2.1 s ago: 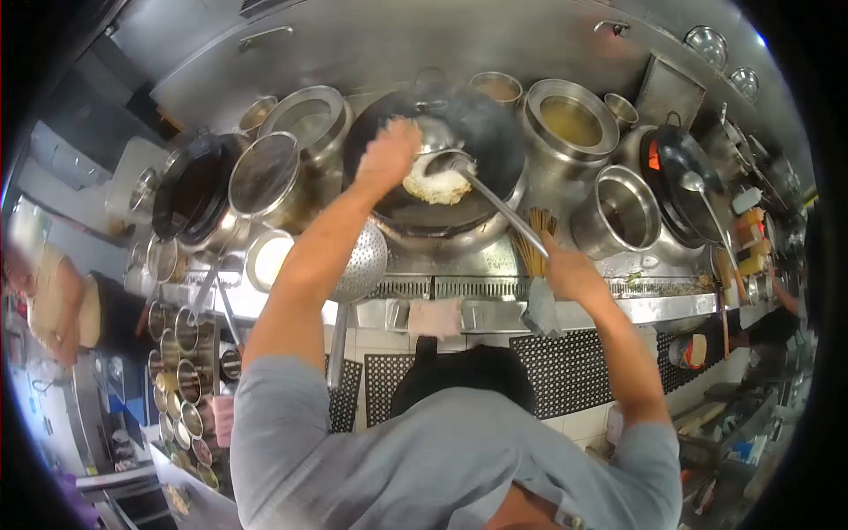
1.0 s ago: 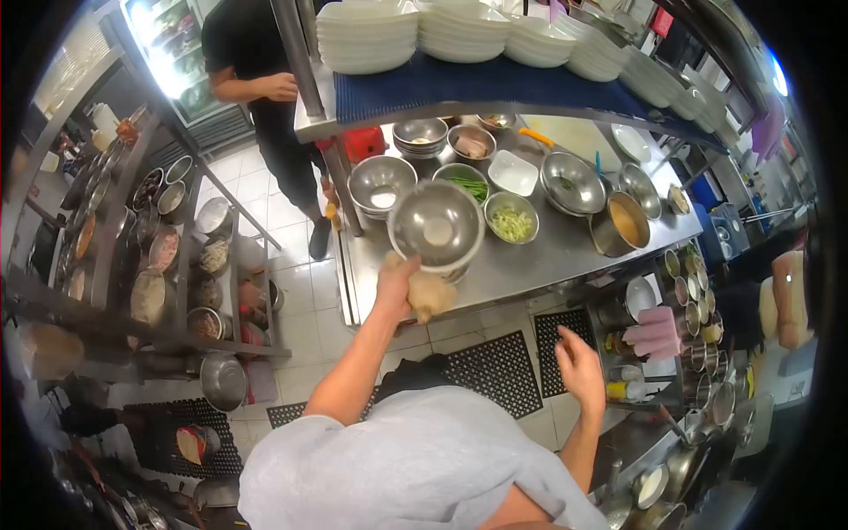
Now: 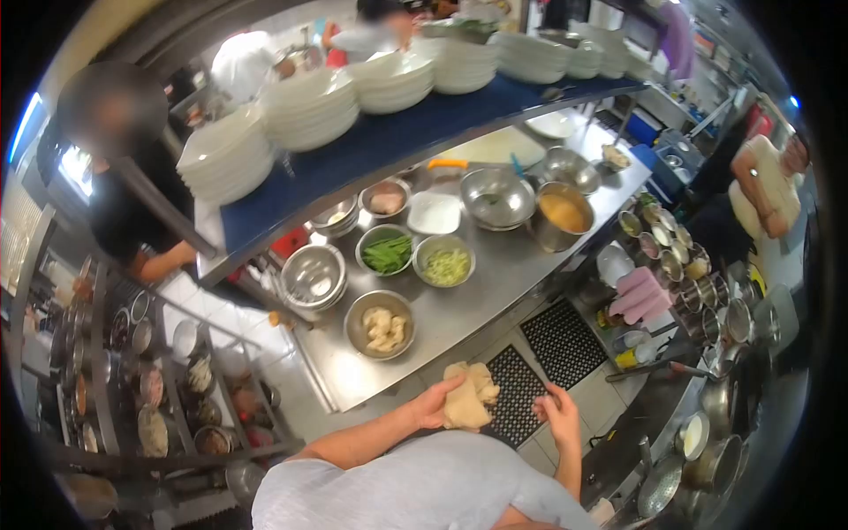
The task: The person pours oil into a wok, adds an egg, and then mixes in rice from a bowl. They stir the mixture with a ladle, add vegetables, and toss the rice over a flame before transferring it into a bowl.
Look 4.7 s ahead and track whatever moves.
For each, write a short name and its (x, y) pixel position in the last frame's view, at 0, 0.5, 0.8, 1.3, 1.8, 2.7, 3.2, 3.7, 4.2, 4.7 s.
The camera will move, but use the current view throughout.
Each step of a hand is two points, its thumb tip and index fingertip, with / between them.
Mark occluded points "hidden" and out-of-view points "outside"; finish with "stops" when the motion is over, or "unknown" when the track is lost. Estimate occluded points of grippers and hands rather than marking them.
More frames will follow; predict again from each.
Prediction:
beige cloth: (468, 396) (611, 469) (616, 503) (606, 499) (628, 491) outside outside outside outside (635, 529)
left hand: (466, 374)/(493, 381) (627, 460)/(627, 469) (633, 499)/(624, 509) (623, 494)/(617, 502) (644, 477)/(633, 493) outside outside outside outside outside
right hand: (547, 399)/(547, 387) outside outside outside unknown

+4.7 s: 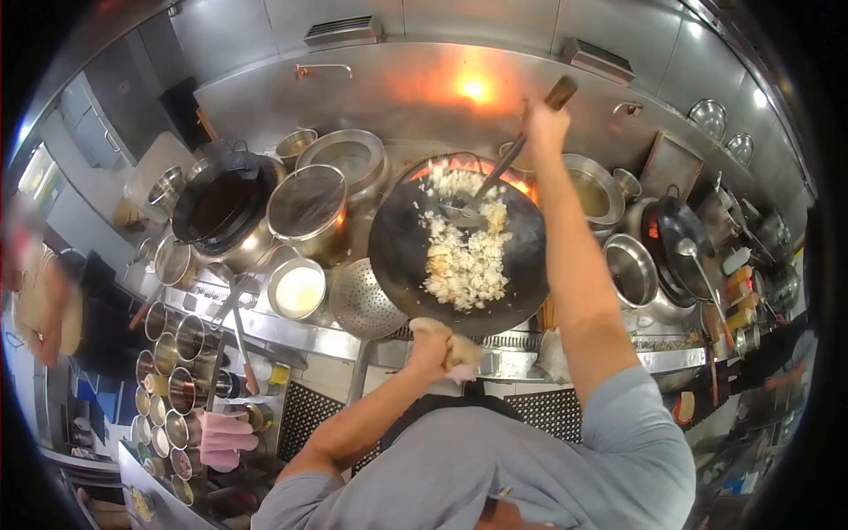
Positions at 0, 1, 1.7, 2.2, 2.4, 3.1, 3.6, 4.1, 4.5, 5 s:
black wok: (461, 245) (460, 212) (459, 227) (463, 238) (461, 216) (462, 255) (475, 212) stops
long steel ladle with wooden grip: (506, 160) (503, 198) (486, 181) (521, 169) (531, 168) (515, 172) (495, 284) (490, 264) (490, 264) (467, 273)
beige cloth: (450, 344) (446, 279) (447, 296) (450, 329) (446, 277) (454, 348) (442, 282) (432, 290) (442, 287) (438, 287)
swivel faucet spout: (624, 106) (624, 106) (624, 106) (624, 106) (624, 106) (624, 106) (624, 106) (640, 108) (647, 119) (641, 118)
rice and egg mixture: (465, 252) (463, 219) (464, 239) (463, 205) (461, 219) (461, 243) (444, 213) (420, 229) (424, 229) (442, 218)
left hand: (446, 312)/(448, 312) (443, 262)/(443, 263) (445, 289)/(447, 290) (447, 306)/(443, 300) (444, 266)/(441, 264) (445, 315)/(448, 316) (441, 272)/(442, 272) (432, 280)/(429, 282) (448, 276)/(443, 278) (449, 279)/(451, 280)
right hand: (528, 100)/(529, 102) (526, 160)/(527, 158) (497, 109)/(497, 111) (549, 103)/(548, 102) (572, 122)/(573, 121) (538, 102)/(536, 102) (544, 322)/(535, 305) (618, 100)/(620, 108) (643, 124)/(642, 133) (487, 328)/(486, 315)

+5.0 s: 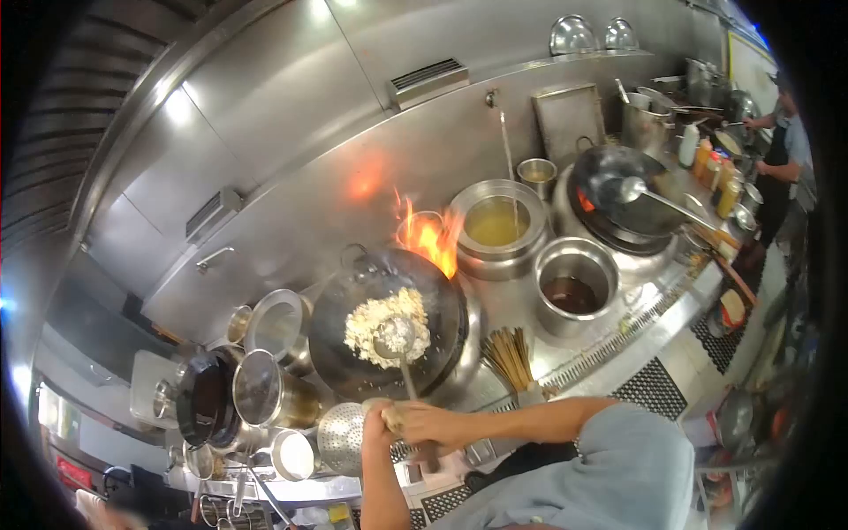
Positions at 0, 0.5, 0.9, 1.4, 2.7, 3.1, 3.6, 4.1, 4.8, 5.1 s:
black wok: (387, 325) (380, 358) (375, 389) (366, 390) (377, 377) (374, 384) (365, 352) (359, 350) (361, 366) (369, 360)
long steel ladle with wooden grip: (409, 387) (379, 305) (370, 298) (379, 313) (367, 283) (374, 289) (388, 282) (360, 289) (378, 308) (425, 272)
beige cloth: (388, 415) (408, 436) (422, 464) (391, 432) (416, 455) (414, 462) (385, 412) (382, 413) (388, 420) (393, 419)
rice and egg mixture: (386, 327) (376, 395) (351, 388) (341, 399) (346, 382) (338, 379) (345, 377) (349, 377) (358, 397) (365, 386)
left hand: (394, 403)/(397, 401) (400, 432)/(398, 425) (407, 449)/(404, 441) (378, 423)/(386, 425) (407, 445)/(407, 441) (397, 440)/(401, 439) (375, 403)/(376, 403) (372, 409)/(374, 404) (383, 415)/(383, 412) (384, 412)/(385, 408)
right hand: (421, 453)/(410, 446) (332, 266)/(333, 267) (309, 268)/(309, 267) (298, 285)/(303, 285) (303, 249)/(309, 251) (303, 247)/(305, 245) (332, 244)/(331, 241) (319, 269)/(320, 271) (320, 279)/(324, 283) (409, 206)/(415, 211)

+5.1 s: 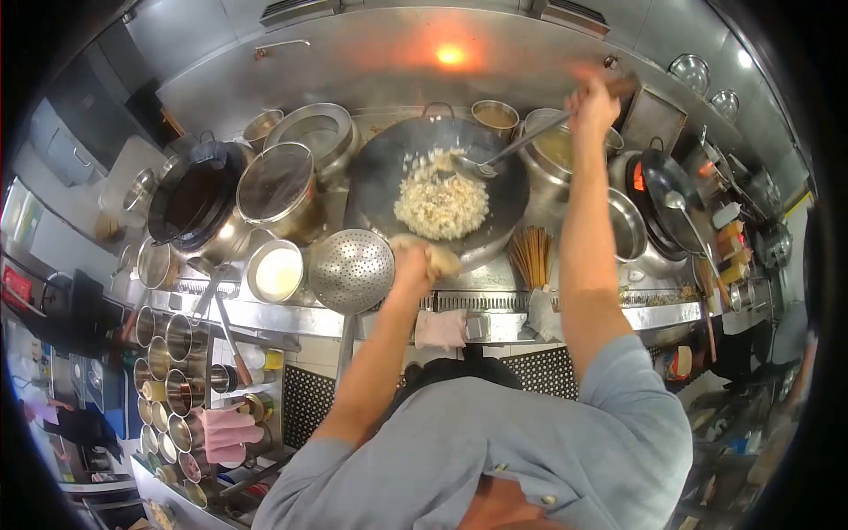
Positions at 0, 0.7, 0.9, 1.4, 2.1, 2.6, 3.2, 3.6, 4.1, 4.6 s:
black wok: (437, 185) (437, 208) (436, 194) (433, 189) (433, 176) (429, 199) (437, 218) (435, 192) (435, 199) (438, 207)
long steel ladle with wooden grip: (530, 136) (463, 108) (456, 118) (480, 109) (472, 131) (461, 153) (473, 108) (516, 106) (479, 152) (470, 116)
beige cloth: (431, 256) (442, 292) (439, 287) (425, 267) (420, 242) (442, 278) (437, 321) (421, 278) (438, 272) (438, 315)
rice and egg mixture: (441, 201) (434, 192) (436, 186) (424, 169) (432, 185) (408, 215) (434, 191) (433, 174) (435, 212) (436, 186)
left hand: (425, 244)/(426, 241) (439, 278)/(432, 269) (437, 271)/(435, 269) (421, 253)/(414, 245) (416, 228)/(411, 229) (426, 256)/(430, 258) (431, 291)/(429, 288) (416, 265)/(407, 253) (431, 258)/(430, 253) (435, 298)/(428, 291)
right hand: (583, 77)/(586, 83) (459, 36)/(459, 37) (461, 50)/(462, 59) (501, 32)/(498, 27) (494, 64)/(494, 68) (481, 80)/(483, 81) (486, 32)/(489, 37) (551, 37)/(552, 37) (513, 88)/(514, 90) (491, 49)/(493, 51)

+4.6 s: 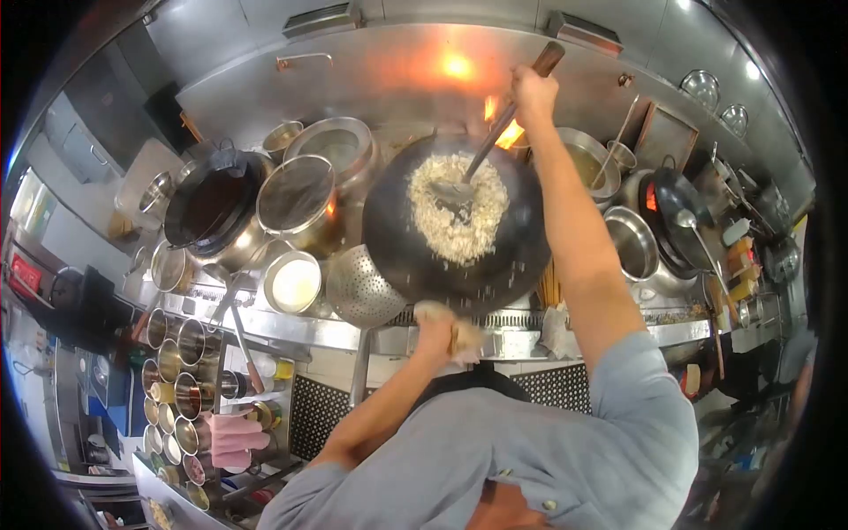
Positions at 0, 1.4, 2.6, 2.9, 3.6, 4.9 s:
black wok: (457, 225) (455, 190) (453, 206) (454, 220) (456, 201) (452, 206)
long steel ladle with wooden grip: (492, 138) (509, 158) (497, 170) (496, 157) (549, 138) (477, 163)
beige cloth: (454, 331) (438, 260) (448, 278) (454, 292) (446, 279) (453, 288)
rice and egg mixture: (457, 205) (452, 189) (441, 228) (455, 225) (459, 201) (455, 214)
left hand: (452, 315)/(446, 308) (434, 247)/(428, 243) (443, 266)/(445, 265) (452, 283)/(451, 279) (440, 271)/(434, 264) (451, 280)/(447, 276)
right hand: (513, 71)/(515, 73) (510, 105)/(508, 106) (507, 100)/(510, 102) (510, 81)/(514, 82) (591, 90)/(592, 88) (486, 96)/(488, 98)

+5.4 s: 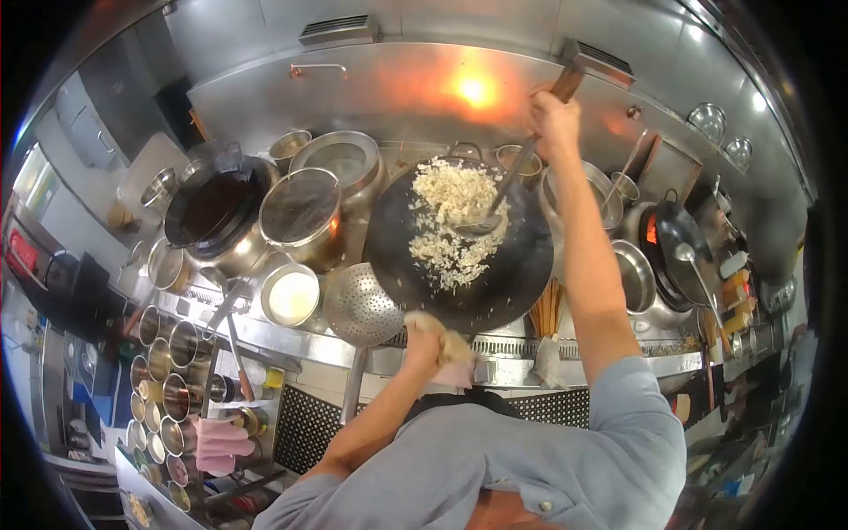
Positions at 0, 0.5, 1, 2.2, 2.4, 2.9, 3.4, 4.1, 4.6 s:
black wok: (460, 245) (452, 217) (459, 216) (452, 258) (455, 229) (457, 218) (457, 219) (461, 217) (460, 247)
long steel ladle with wooden grip: (514, 167) (473, 182) (509, 214) (498, 163) (479, 192) (488, 184) (491, 175) (474, 205) (499, 162)
beige cloth: (444, 339) (438, 285) (442, 286) (447, 360) (443, 299) (440, 284) (438, 284) (442, 287) (455, 342)
rice and egg mixture: (457, 220) (448, 228) (454, 229) (457, 235) (456, 244) (454, 227) (456, 229) (454, 241) (470, 250)
left hand: (438, 323)/(424, 308) (438, 269)/(442, 270) (444, 274)/(446, 274) (450, 337)/(453, 331) (441, 295)/(446, 293) (439, 274)/(434, 272) (438, 274)/(433, 273) (440, 271)/(442, 272) (455, 332)/(452, 327)
right hand: (538, 92)/(535, 91) (475, 124)/(476, 126) (551, 177)/(555, 178) (508, 90)/(507, 90) (484, 125)/(485, 124) (495, 127)/(494, 128) (497, 116)/(501, 120) (473, 163)/(473, 163) (513, 100)/(512, 100)

